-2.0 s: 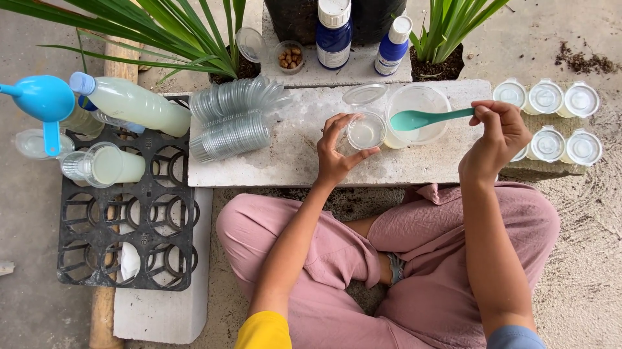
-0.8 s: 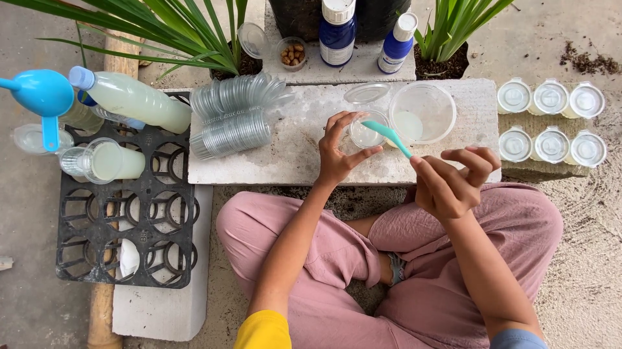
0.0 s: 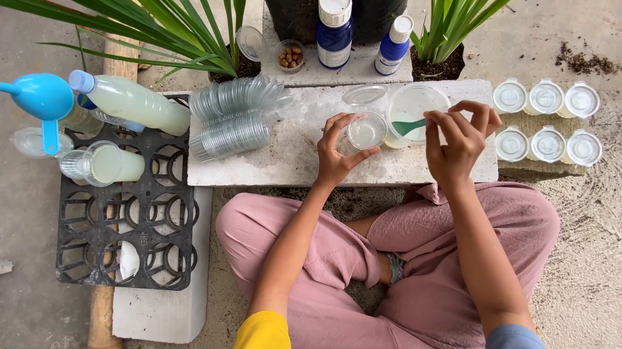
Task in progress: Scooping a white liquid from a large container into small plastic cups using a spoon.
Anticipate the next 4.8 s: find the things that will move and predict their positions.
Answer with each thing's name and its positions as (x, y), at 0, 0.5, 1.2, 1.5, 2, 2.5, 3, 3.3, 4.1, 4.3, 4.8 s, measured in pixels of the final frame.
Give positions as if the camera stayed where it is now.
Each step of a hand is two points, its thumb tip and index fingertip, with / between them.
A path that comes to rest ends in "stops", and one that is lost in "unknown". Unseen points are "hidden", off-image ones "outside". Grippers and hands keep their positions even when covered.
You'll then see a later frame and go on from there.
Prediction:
teal plastic spoon: (413, 125) (431, 118) (406, 126) (387, 135) (422, 124) (431, 120) (417, 125) (393, 132) (421, 125) (418, 127) (435, 119)
right hand: (432, 111)/(423, 114) (480, 109)/(478, 105) (452, 126)/(451, 126) (410, 161)/(407, 157) (446, 112)/(441, 114) (478, 109)/(475, 110) (468, 121)/(468, 120) (427, 157)/(420, 154) (438, 116)/(435, 113) (440, 115)/(436, 113) (489, 107)/(487, 104)

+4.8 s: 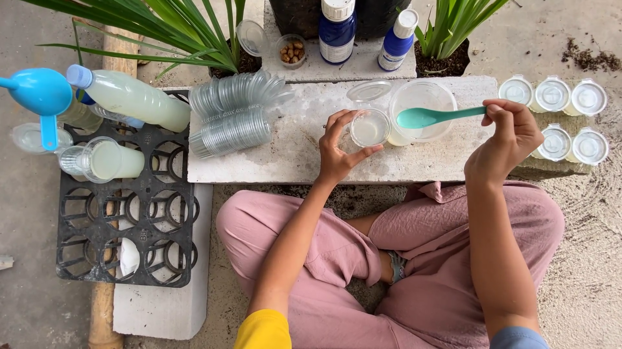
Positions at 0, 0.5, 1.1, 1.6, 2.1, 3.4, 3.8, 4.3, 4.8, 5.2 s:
teal plastic spoon: (438, 116) (407, 127) (431, 117) (427, 121) (439, 115) (443, 119) (418, 123) (436, 116) (440, 117) (402, 127)
right hand: (493, 105)/(491, 102) (444, 140)/(443, 143) (464, 109)/(461, 113) (460, 108)/(454, 115) (494, 104)/(494, 103) (482, 131)/(485, 133) (435, 115)/(432, 113) (489, 108)/(488, 103) (496, 109)/(497, 109) (435, 149)/(433, 151)

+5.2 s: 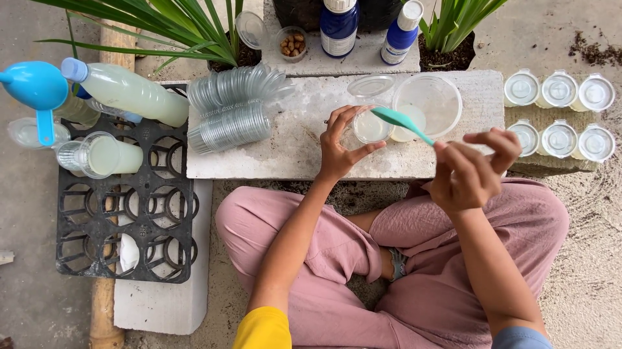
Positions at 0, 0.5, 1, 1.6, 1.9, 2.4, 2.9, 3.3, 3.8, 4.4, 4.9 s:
teal plastic spoon: (405, 122) (448, 109) (423, 120) (443, 110) (440, 113) (394, 129) (438, 111) (421, 119) (442, 111) (419, 120) (433, 114)
right hand: (440, 145)/(437, 147) (491, 113)/(492, 114) (445, 104)/(442, 107) (501, 100)/(499, 96) (495, 104)/(497, 103) (425, 156)/(418, 157) (475, 105)/(477, 109) (438, 108)/(434, 110) (501, 101)/(501, 96) (461, 127)/(463, 131) (487, 122)/(488, 124)

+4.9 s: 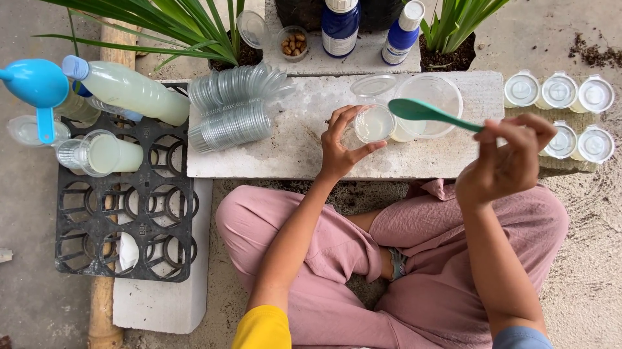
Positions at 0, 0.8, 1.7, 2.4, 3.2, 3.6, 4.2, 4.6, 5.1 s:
teal plastic spoon: (434, 114) (438, 114) (406, 124) (430, 113) (449, 109) (448, 109) (412, 122) (443, 109) (424, 115)
right hand: (487, 123)/(489, 124) (487, 103)/(482, 105) (443, 146)/(442, 148) (444, 99)/(441, 102) (505, 97)/(505, 92) (504, 99)/(504, 97) (452, 144)/(449, 149) (483, 105)/(482, 104) (443, 100)/(437, 101)

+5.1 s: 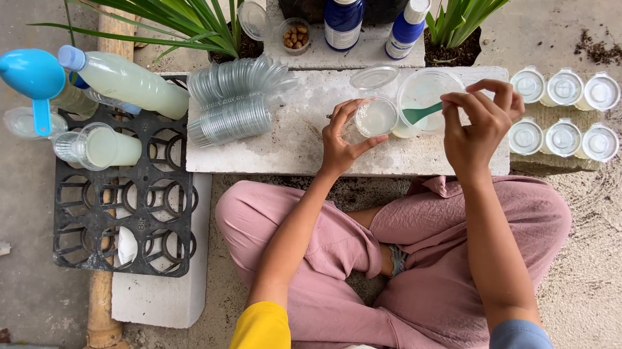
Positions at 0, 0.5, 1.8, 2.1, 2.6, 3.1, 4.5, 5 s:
teal plastic spoon: (426, 111) (446, 107) (426, 115) (440, 115) stops
small clear plastic cup: (374, 118) (372, 120) (374, 120) (372, 117) (372, 127) (378, 132) stops
clear plastic cup lid: (374, 78) (374, 78) (374, 78) (374, 78) (374, 78) (374, 78) (374, 133) (375, 131)
left hand: (384, 138)/(365, 103) (382, 138)/(363, 103) (384, 138)/(364, 102) (385, 137)/(361, 101) (385, 146)/(361, 110) (388, 159)/(367, 115) (372, 133)/(365, 123) (372, 132)/(366, 116)
right hand: (446, 97)/(440, 98) (504, 96)/(503, 90) (438, 104)/(441, 96) (411, 151)/(404, 141) (374, 150)/(384, 108) (371, 153)/(384, 111) (393, 126)/(376, 112) (386, 123)/(374, 112)

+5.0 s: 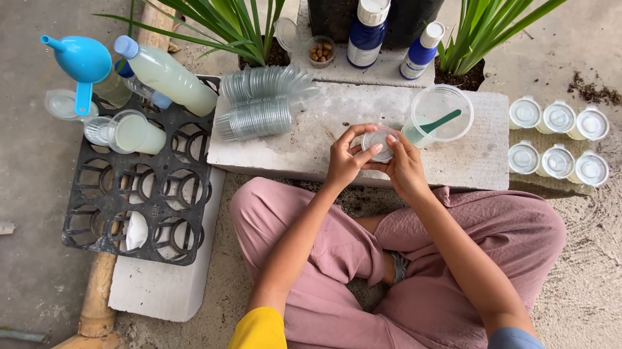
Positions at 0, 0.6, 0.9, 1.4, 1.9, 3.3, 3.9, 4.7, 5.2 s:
small clear plastic cup: (380, 145) (375, 146) (375, 147) (375, 148) (374, 148) (366, 154) (370, 151) (402, 79) (390, 68)
clear plastic cup lid: (380, 143) (375, 144) (375, 145) (374, 146) (374, 146) (365, 151) (369, 148) (401, 79) (389, 68)
left hand: (378, 144)/(373, 129) (367, 135)/(367, 127) (370, 138)/(370, 131) (369, 136)/(374, 135) (370, 135)/(369, 124) (363, 141)/(365, 132) (362, 137)/(367, 130) (358, 76)/(367, 62) (375, 82)/(371, 65)
right hand: (391, 137)/(380, 127) (387, 138)/(379, 127) (387, 133)/(376, 129) (385, 136)/(378, 130) (383, 134)/(375, 132) (380, 144)/(371, 138) (382, 144)/(372, 133) (415, 71)/(411, 60) (401, 60)/(398, 52)

